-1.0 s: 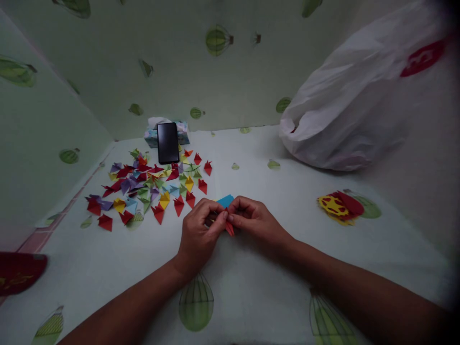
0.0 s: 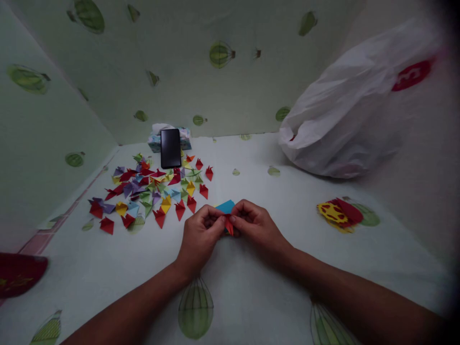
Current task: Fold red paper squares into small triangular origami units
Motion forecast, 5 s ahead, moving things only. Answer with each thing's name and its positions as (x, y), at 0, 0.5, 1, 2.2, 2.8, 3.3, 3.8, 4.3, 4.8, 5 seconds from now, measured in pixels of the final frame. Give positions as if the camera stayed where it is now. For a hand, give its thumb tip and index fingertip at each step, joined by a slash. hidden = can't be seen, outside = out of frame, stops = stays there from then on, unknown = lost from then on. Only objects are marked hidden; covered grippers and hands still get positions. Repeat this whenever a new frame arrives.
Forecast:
red folded origami paper: (229, 224) (218, 211) (210, 211) (221, 218) (226, 215) (228, 215) (222, 208) (224, 207) (226, 211) (226, 216)
left hand: (228, 217)/(225, 221) (217, 208)/(212, 211) (208, 204)/(206, 208) (222, 208)/(216, 213) (221, 209)/(222, 207) (228, 212)/(224, 215) (225, 213)/(218, 203) (224, 213)/(217, 202) (226, 211)/(223, 211) (226, 211)/(223, 217)
right hand: (227, 217)/(234, 220) (276, 298)/(270, 296) (259, 283)/(253, 259) (228, 220)/(223, 224) (229, 212)/(225, 215) (228, 214)/(227, 215) (225, 214)/(226, 217) stops

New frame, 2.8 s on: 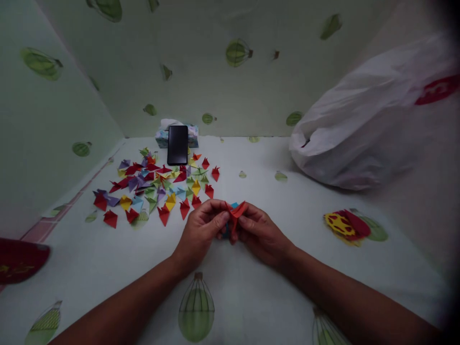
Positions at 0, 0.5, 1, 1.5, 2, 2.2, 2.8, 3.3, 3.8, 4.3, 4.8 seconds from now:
red folded origami paper: (234, 218) (236, 220) (230, 211) (232, 210) (234, 214) (233, 219) (234, 229) (234, 219) (236, 228) (236, 220) (233, 224)
left hand: (229, 212)/(230, 210) (237, 216)/(233, 219) (233, 217)/(226, 206) (232, 216)/(226, 205) (234, 215)/(230, 214) (234, 215)/(230, 220) (240, 221)/(233, 229) (234, 214)/(228, 225) (241, 224)/(231, 231) (237, 218)/(234, 228) (236, 216)/(233, 228)
right hand: (239, 217)/(233, 219) (236, 218)/(235, 218) (234, 218)/(233, 220) (234, 217)/(237, 221) (235, 216)/(238, 221) (234, 214)/(236, 222) (234, 214)/(240, 225) (242, 204)/(240, 224) (235, 215)/(239, 223) (240, 209)/(237, 212) (238, 213)/(236, 215)

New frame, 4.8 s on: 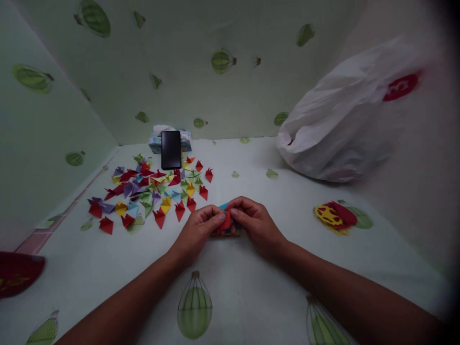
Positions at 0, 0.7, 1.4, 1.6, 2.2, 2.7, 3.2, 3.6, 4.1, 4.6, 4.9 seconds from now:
red folded origami paper: (226, 221) (225, 223) (230, 218) (229, 215) (230, 215) (226, 210) (225, 210) (227, 211) stops
left hand: (228, 213)/(225, 225) (229, 216)/(226, 226) (231, 215)/(227, 218) (230, 214)/(223, 221) (229, 213)/(225, 219) (227, 210)/(223, 217) (227, 213)/(223, 211) (227, 214)/(221, 208) (223, 217)/(223, 217) (229, 218)/(225, 216) (226, 220)/(227, 220)
right hand: (229, 210)/(228, 212) (231, 206)/(232, 211) (230, 208)/(234, 215) (233, 205)/(236, 212) (230, 208)/(235, 217) (229, 210)/(229, 216) (229, 210)/(230, 217) (230, 210)/(235, 218) stops

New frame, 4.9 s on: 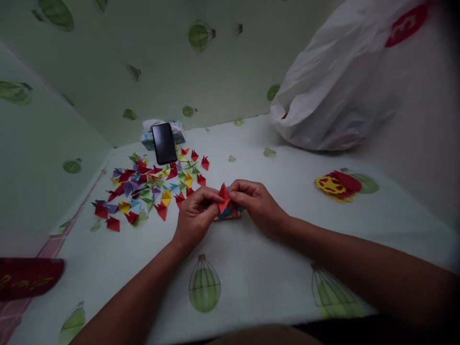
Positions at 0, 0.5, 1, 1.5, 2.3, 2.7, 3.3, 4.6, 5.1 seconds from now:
left hand: (222, 203)/(223, 203) (222, 198)/(218, 194) (221, 196)/(218, 195) (219, 197)/(214, 194) (216, 194)/(217, 193) (217, 196)/(211, 188) (221, 195)/(220, 201) (224, 196)/(218, 198) (223, 198)/(216, 192)
right hand: (226, 193)/(232, 201) (226, 194)/(223, 177) (223, 197)/(223, 196) (224, 199)/(224, 198) (226, 196)/(225, 196) (225, 193)/(223, 194) (226, 192)/(228, 202) (223, 197)/(226, 195) (225, 196)/(227, 189)

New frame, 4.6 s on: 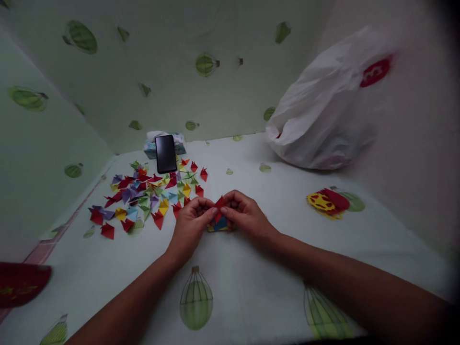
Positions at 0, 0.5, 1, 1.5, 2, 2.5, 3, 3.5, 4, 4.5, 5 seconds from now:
red folded origami paper: (219, 209) (219, 206) (218, 208) (220, 206) (220, 206) (221, 207) (220, 204) (214, 200) (219, 204) (222, 208) (219, 204)
right hand: (220, 208)/(223, 206) (221, 208)/(224, 201) (222, 210)/(222, 209) (227, 209)/(223, 210) (223, 203)/(224, 204) (223, 203)/(226, 205) (223, 202)/(226, 202) (220, 207)/(223, 201) (218, 208)/(224, 213) (224, 200)/(228, 210) (222, 203)/(225, 208)

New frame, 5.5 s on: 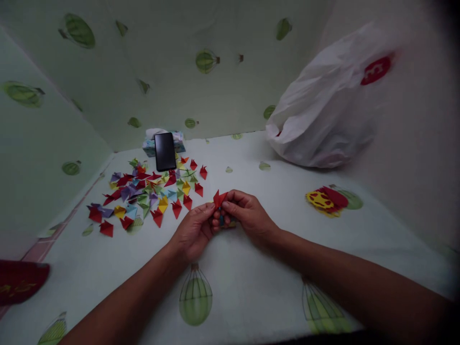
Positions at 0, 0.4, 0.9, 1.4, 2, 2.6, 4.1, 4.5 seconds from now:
left hand: (219, 204)/(219, 212) (221, 204)/(221, 210) (219, 206)/(217, 205) (218, 206)/(216, 203) (220, 206)/(213, 202) (222, 207)/(219, 203) (220, 206)/(220, 208) (221, 208)/(220, 207)

